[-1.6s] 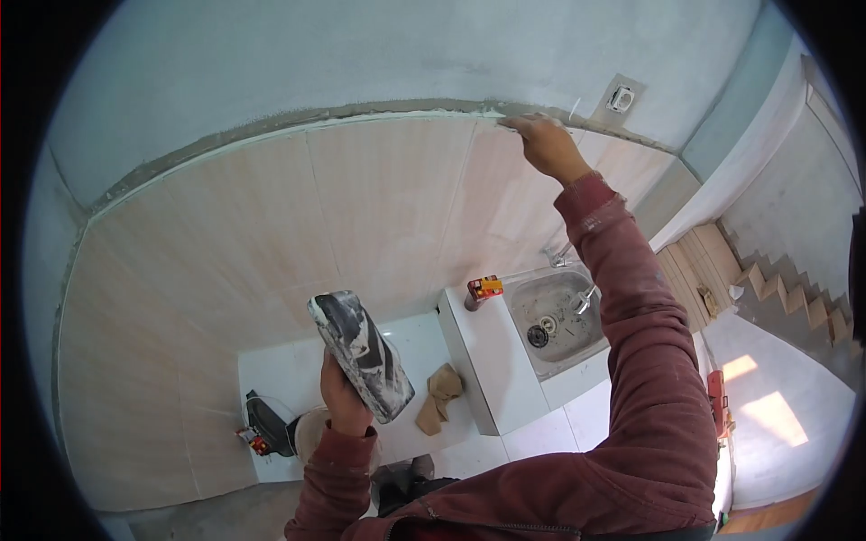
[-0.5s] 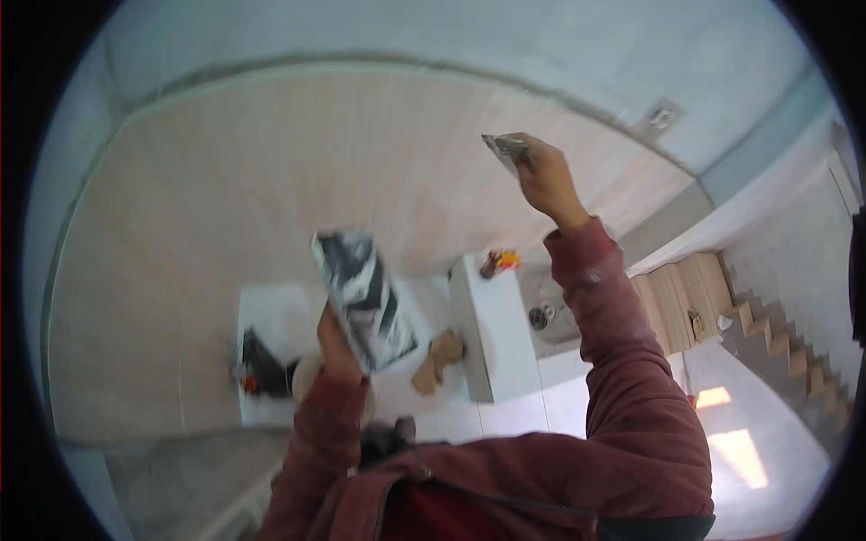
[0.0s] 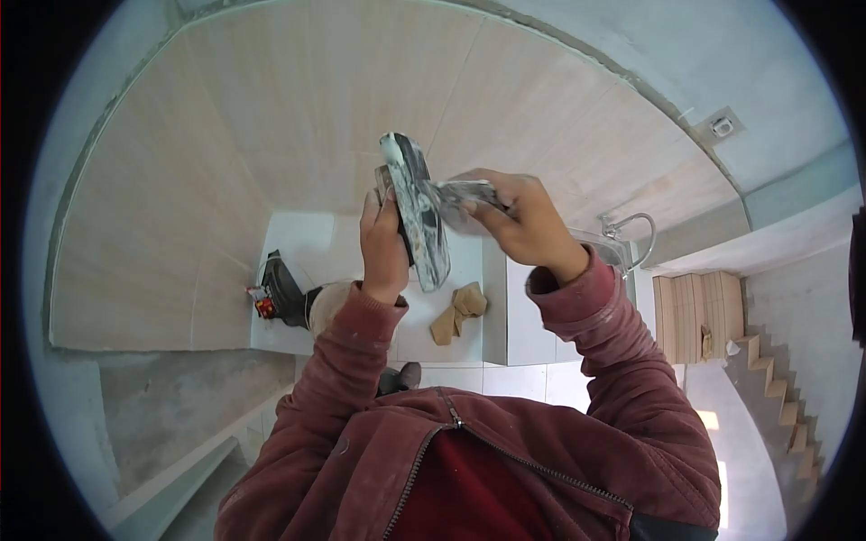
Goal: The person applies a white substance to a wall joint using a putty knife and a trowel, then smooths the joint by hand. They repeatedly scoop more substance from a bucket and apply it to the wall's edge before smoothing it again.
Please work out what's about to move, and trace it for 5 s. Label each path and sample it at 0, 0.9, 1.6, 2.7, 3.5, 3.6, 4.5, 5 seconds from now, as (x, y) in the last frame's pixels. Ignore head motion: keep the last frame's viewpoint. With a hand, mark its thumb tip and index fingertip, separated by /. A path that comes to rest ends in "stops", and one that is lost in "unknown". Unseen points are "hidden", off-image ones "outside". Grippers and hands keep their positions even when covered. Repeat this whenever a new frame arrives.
black rectangular trowel: (414, 211) (379, 241) (278, 335) (325, 358) (318, 359) (322, 361) (329, 364) (332, 367)
flat plaster-covered putty scraper: (467, 197) (524, 233) (418, 289) (351, 308) (350, 331) (351, 330) (375, 345) (369, 328)
left hand: (389, 194)/(412, 186) (351, 240)/(372, 221) (261, 338)/(271, 327) (308, 359)/(316, 349) (304, 360)/(311, 348) (305, 363)/(313, 352) (316, 370)/(325, 357) (311, 373)/(321, 362)
right hand: (471, 202)/(456, 187) (545, 230)/(535, 202) (421, 288)/(418, 284) (351, 313)/(356, 301) (356, 341)/(350, 339) (360, 336)/(358, 332) (364, 333)/(371, 333) (367, 326)/(376, 319)

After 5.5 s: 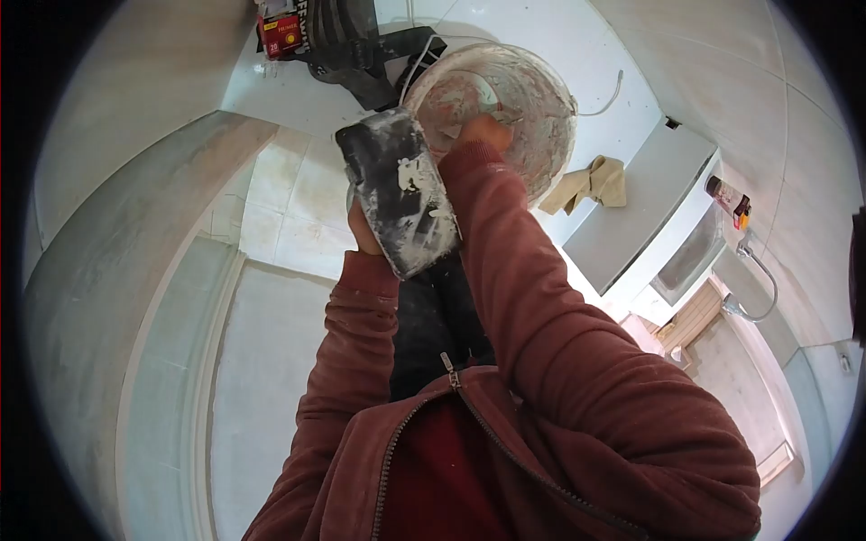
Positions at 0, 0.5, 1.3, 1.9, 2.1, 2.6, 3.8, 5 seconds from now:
black rectangular trowel: (399, 193) (404, 192) (390, 190) (750, 349) hidden (774, 473) (812, 457) (807, 420)
flat plaster-covered putty scraper: (476, 119) (490, 96) (443, 126) (795, 440) (759, 473) outside hidden hidden
left hand: (352, 187)/(380, 164) (356, 182)/(381, 160) (351, 178)/(378, 157) (791, 330)/(797, 284) unknown
right hand: (481, 115)/(487, 110) (486, 99)/(492, 99) (436, 123)/(430, 107) (775, 421)/(809, 461) (744, 462)/(765, 490) unknown

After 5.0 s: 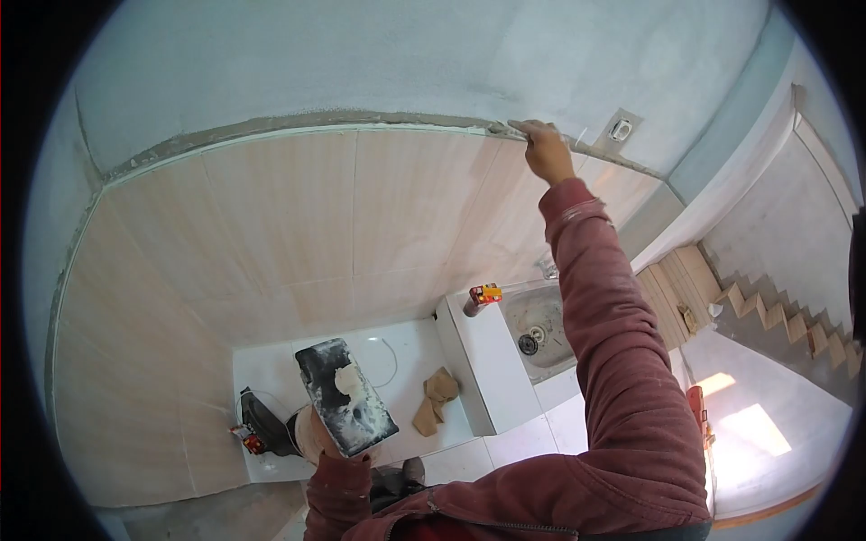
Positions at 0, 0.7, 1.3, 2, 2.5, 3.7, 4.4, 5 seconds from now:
black rectangular trowel: (345, 396) (340, 398) (342, 386) (331, 355) (347, 381) (364, 385) (375, 373) (373, 349)
flat plaster-covered putty scraper: (511, 130) (520, 134) (404, 278) (423, 335) (537, 149) (541, 148) (485, 232) (418, 340)
left hand: (318, 391)/(335, 376) (313, 395)/(332, 378) (309, 379)/(337, 356) (303, 347)/(316, 330) (323, 374)/(337, 360) (336, 378)/(356, 364) (347, 363)/(367, 346) (348, 336)/(364, 329)
right hand: (528, 142)/(506, 127) (530, 143)/(507, 131) (428, 282)/(404, 267) (439, 343)/(423, 339) (546, 156)/(533, 141) (554, 155)/(536, 139) (498, 231)/(487, 221) (423, 342)/(413, 333)

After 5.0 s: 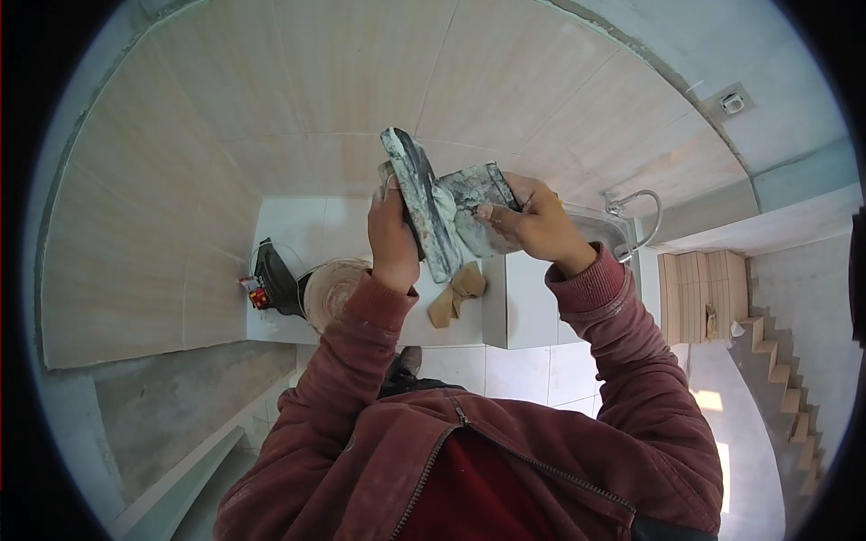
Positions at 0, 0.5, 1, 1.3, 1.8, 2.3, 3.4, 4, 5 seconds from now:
black rectangular trowel: (421, 206) (415, 228) (425, 242) (423, 244) (423, 246) (416, 245) (389, 254) (405, 245) (560, 318)
flat plaster-covered putty scraper: (479, 207) (683, 115) (678, 89) (667, 83) (680, 98) (684, 88) (669, 81) (573, 177) (550, 378)
left hand: (395, 182)/(416, 181) (388, 211)/(415, 199) (395, 225)/(421, 214) (393, 225)/(419, 215) (398, 229)/(422, 220) (392, 230)/(416, 220) (364, 238)/(391, 228) (379, 225)/(414, 212) (543, 293)/(559, 292)
right hand: (485, 211)/(475, 197) (685, 120)/(684, 109) (681, 97)/(669, 81) (676, 93)/(667, 73) (684, 110)/(672, 88) (691, 103)/(680, 81) (679, 94)/(670, 76) (595, 168)/(592, 148) (576, 371)/(563, 347)

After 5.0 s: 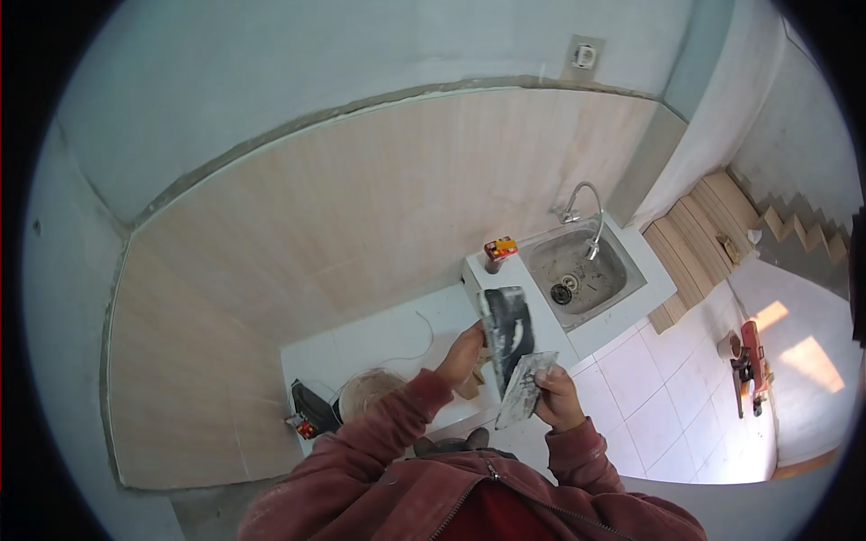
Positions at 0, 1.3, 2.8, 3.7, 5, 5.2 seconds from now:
black rectangular trowel: (510, 338) (635, 386) (603, 375) (614, 370) (658, 429) (657, 430)
flat plaster-covered putty scraper: (525, 390) (626, 425) (603, 419) (614, 415) (655, 452) (653, 453)
left hand: (486, 326)/(506, 318) (457, 121)/(458, 91) (348, 143)/(332, 121) (413, 113)/(362, 104) (532, 114)/(503, 80) (506, 120)/(492, 86)
right hand: (542, 373)/(526, 360) (638, 411)/(634, 404) (613, 404)/(608, 393) (625, 398)/(619, 392) (656, 457)/(652, 450) (655, 456)/(650, 450)

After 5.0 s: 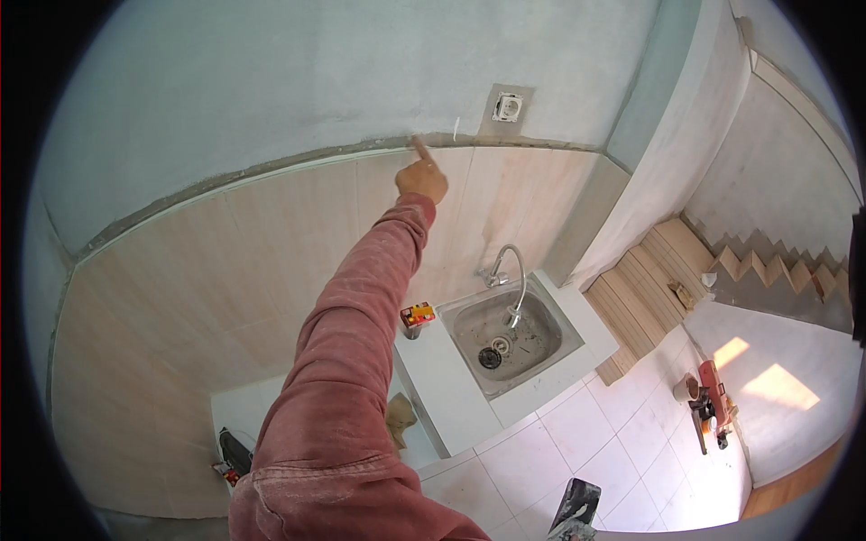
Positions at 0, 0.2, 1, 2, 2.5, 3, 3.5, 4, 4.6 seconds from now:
black rectangular trowel: (576, 510) (575, 511) (566, 504) (573, 511) (570, 509) (566, 508) (524, 481) (469, 468) (218, 422)
flat plaster-covered putty scraper: (572, 533) (570, 534) (558, 530) (568, 529) (565, 528) (561, 528) (517, 516) (474, 510) (250, 483)
left hand: (438, 177)/(408, 140) (413, 184)/(400, 146) (404, 176)/(400, 145) (433, 163)/(407, 150) unknown

